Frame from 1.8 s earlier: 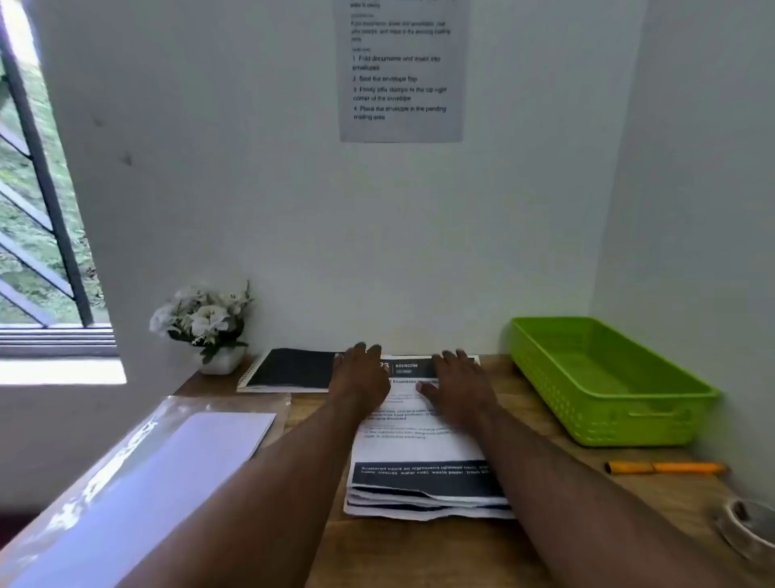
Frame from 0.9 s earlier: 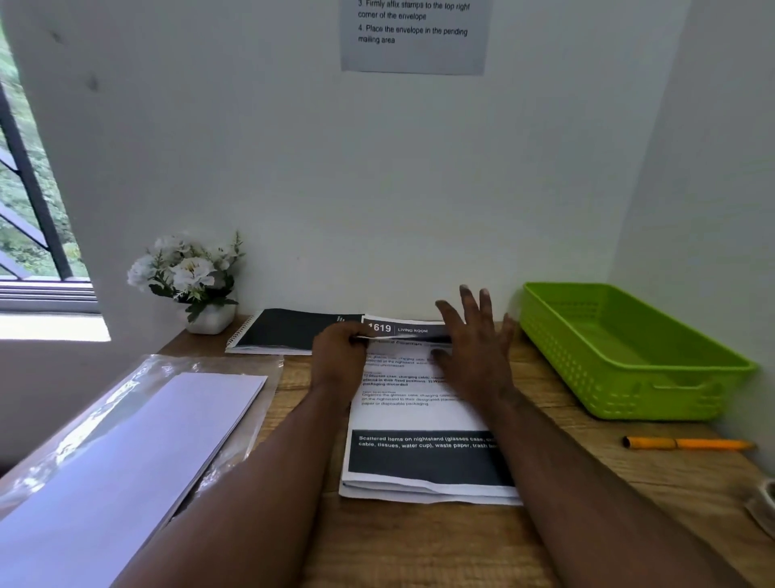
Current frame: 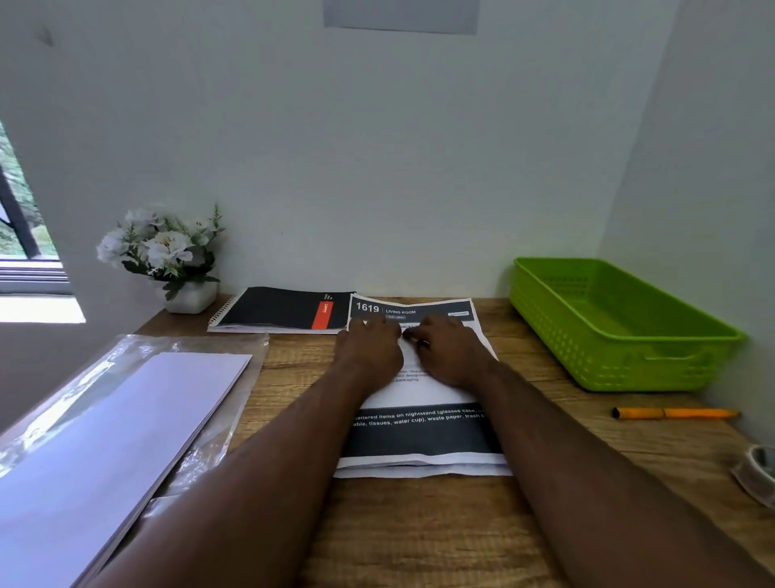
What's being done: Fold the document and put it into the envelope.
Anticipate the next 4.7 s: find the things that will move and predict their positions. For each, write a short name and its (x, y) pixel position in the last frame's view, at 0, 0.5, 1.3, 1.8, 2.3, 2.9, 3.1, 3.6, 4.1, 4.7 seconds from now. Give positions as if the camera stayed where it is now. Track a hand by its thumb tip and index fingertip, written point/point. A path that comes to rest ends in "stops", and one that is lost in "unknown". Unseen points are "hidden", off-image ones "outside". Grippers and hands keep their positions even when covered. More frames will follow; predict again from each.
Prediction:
printed document sheet: (412, 394) (413, 394) (451, 396) (422, 385) (415, 387) (418, 357) (415, 363) (410, 371) (429, 366) (414, 367)
left hand: (389, 341)/(394, 329) (395, 342)/(396, 327) (449, 339)/(445, 329) (352, 341)/(359, 335) (394, 331)/(388, 317) (396, 322)/(400, 331) (400, 343)/(399, 334) (401, 344)/(402, 332) (399, 344)/(406, 324) (396, 343)/(401, 323)
right hand: (419, 340)/(402, 336) (422, 345)/(411, 348) (472, 363)/(478, 372) (478, 344)/(473, 348) (434, 340)/(431, 314) (442, 346)/(428, 343) (422, 348)/(417, 341) (415, 342)/(409, 335) (484, 335)/(482, 331) (424, 341)/(422, 335)

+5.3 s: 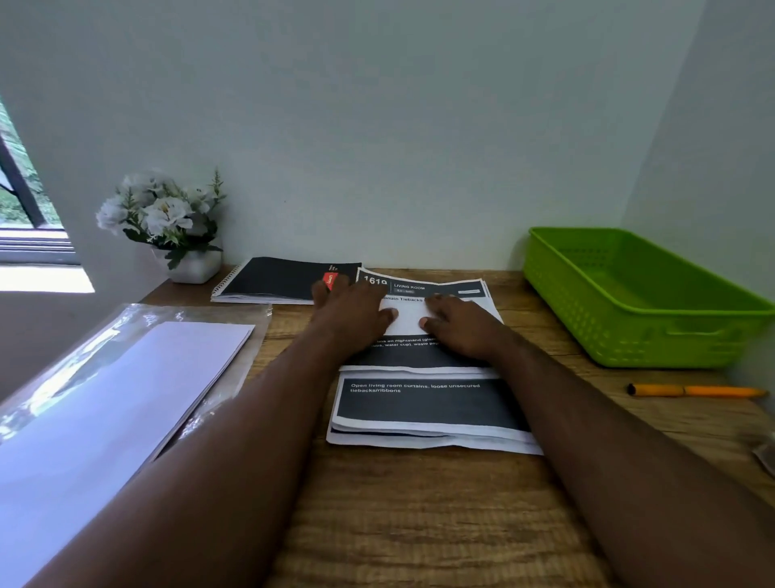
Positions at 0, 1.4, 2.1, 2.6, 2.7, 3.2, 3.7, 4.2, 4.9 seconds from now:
printed document sheet: (409, 333) (411, 328) (442, 320) (421, 328) (421, 328) (409, 322) (422, 271) (420, 331) (417, 336)
left hand: (394, 307)/(387, 284) (397, 314)/(404, 299) (405, 309)/(410, 300) (406, 310)/(416, 299) (405, 310)/(408, 300) (388, 300)/(379, 285) (391, 278)/(397, 272) (412, 319)/(409, 302) (409, 320)/(408, 302)
right hand: (423, 317)/(426, 298) (417, 315)/(410, 312) (498, 310)/(495, 312) (430, 313)/(424, 309) (429, 313)/(423, 308) (420, 323)/(422, 296) (441, 275)/(432, 260) (434, 326)/(423, 324) (419, 316)/(419, 307)

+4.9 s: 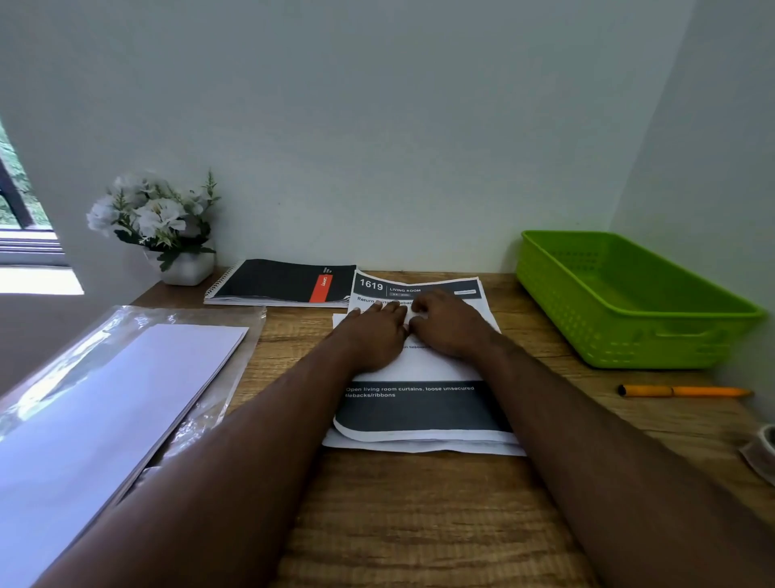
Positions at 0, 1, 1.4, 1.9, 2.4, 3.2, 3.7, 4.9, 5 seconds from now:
printed document sheet: (412, 338) (424, 327) (413, 342) (382, 333) (446, 324) stops
long white envelope: (109, 418) (109, 418) (109, 418) (109, 418) (109, 418) (86, 440) (318, 226) (306, 272) (298, 280)
left hand: (403, 323)/(402, 304) (407, 324)/(403, 301) (409, 324)/(410, 302) (348, 328)/(339, 304) (267, 348)/(228, 318) (200, 300)/(200, 292) (293, 18)/(257, 18) (259, 246)/(336, 254) (245, 249)/(326, 258)
right hand: (413, 319)/(413, 310) (446, 339)/(452, 337) (410, 316)/(398, 308) (413, 320)/(410, 305) (302, 353)/(295, 329) (295, 357)/(290, 340) (304, 314)/(306, 294) (362, 301)/(347, 305) (366, 306)/(349, 293)

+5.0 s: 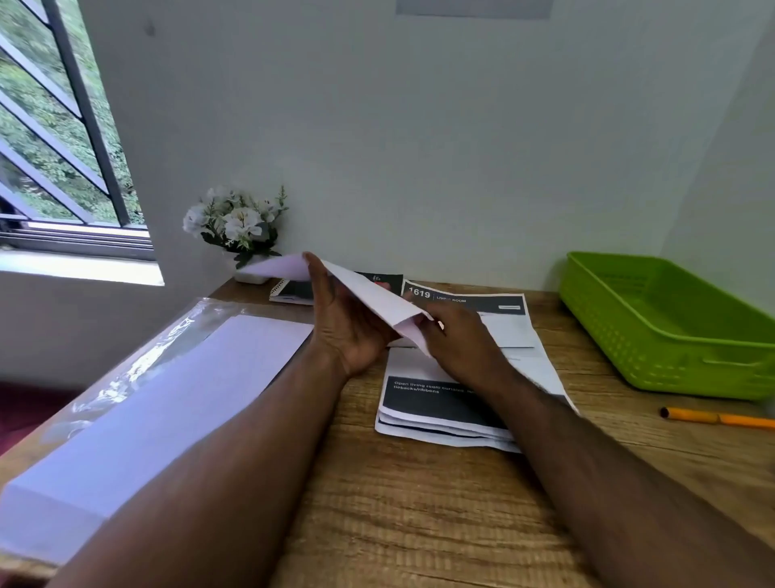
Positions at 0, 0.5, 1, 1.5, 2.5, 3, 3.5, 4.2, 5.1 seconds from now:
printed document sheet: (503, 330) (503, 330) (503, 330) (503, 330) (460, 292) (464, 324) (451, 317) (438, 335) hidden
long white envelope: (351, 285) (352, 287) (361, 289) (338, 286) (328, 277) (323, 275) (318, 276) (320, 278) (359, 279)
left hand: (320, 255)/(385, 267) (316, 253)/(368, 257) (328, 254)/(376, 270) (287, 246)/(338, 258) (302, 249)/(341, 256) (295, 251)/(337, 255) (295, 249)/(338, 257) (297, 253)/(338, 252) (334, 252)/(393, 266)
right hand: (418, 312)/(402, 299) (400, 305)/(397, 310) (377, 362)/(382, 325) (362, 385)/(367, 320) (486, 271)/(488, 281) (466, 304)/(483, 316) (454, 303)/(459, 315) (455, 322)/(453, 319) (423, 326)/(433, 274)

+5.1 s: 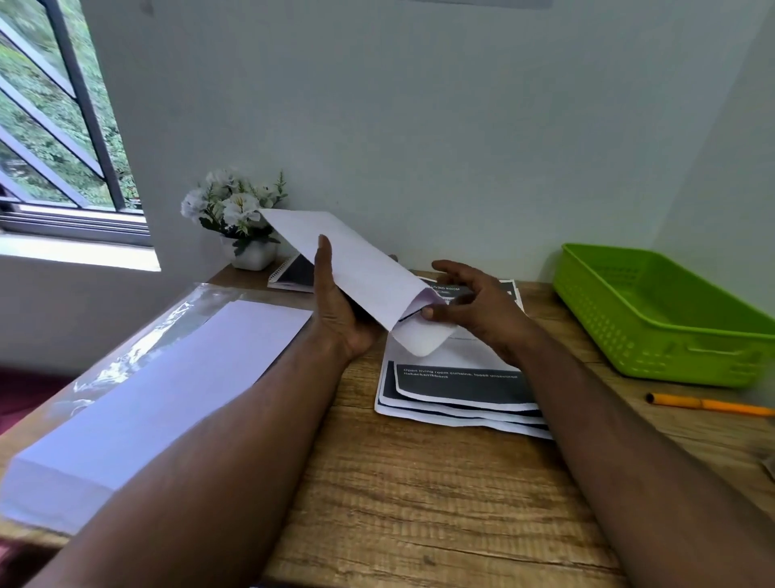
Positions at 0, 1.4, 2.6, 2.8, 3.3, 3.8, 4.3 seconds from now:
long white envelope: (357, 267) (449, 330) (453, 339) (451, 338) (455, 339) (456, 317) (490, 294)
left hand: (334, 237)/(392, 253) (453, 385)/(450, 369) (421, 384)/(420, 377) (408, 383)/(408, 376) (434, 377)/(435, 368) (471, 388)/(470, 374) (465, 295)/(488, 286)
right hand: (420, 313)/(431, 262) (470, 380)/(457, 368) (488, 395)/(492, 383) (494, 396)/(499, 385) (499, 396)/(499, 388) (504, 402)/(492, 383) (501, 309)/(502, 291)

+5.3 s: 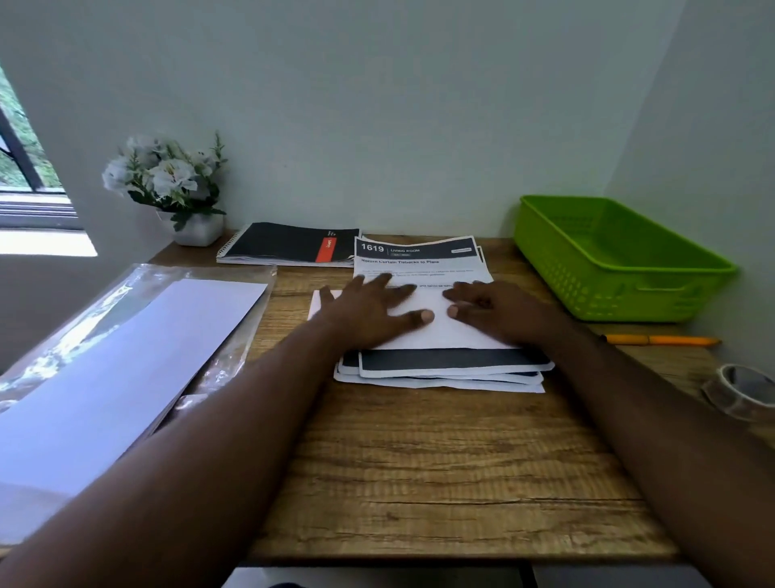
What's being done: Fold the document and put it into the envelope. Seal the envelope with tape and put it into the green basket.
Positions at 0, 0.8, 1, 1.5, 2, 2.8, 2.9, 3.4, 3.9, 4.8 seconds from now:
roll of patterned stamp tape: (740, 392) (740, 392) (740, 392) (738, 384) (448, 262) (417, 271) (416, 271) (414, 274) (408, 278) (323, 273)
small piece of stamp tape: hidden hidden hidden hidden hidden hidden hidden hidden (448, 236) (447, 255)
left hand: (429, 312)/(414, 283) (442, 326)/(419, 285) (474, 319)/(456, 285) (676, 402)/(677, 351) (454, 295)/(444, 239) (426, 293)/(419, 240) (427, 294)/(420, 242) (429, 294)/(417, 248) (418, 295)/(412, 250) (388, 313)/(422, 292)
right hand: (448, 307)/(443, 290) (437, 321)/(437, 288) (454, 322)/(460, 301) (720, 390)/(706, 346) (452, 260)/(449, 233) (430, 261)/(424, 245) (429, 262)/(424, 246) (432, 268)/(425, 257) (459, 234)/(456, 233) (454, 249)/(448, 247)

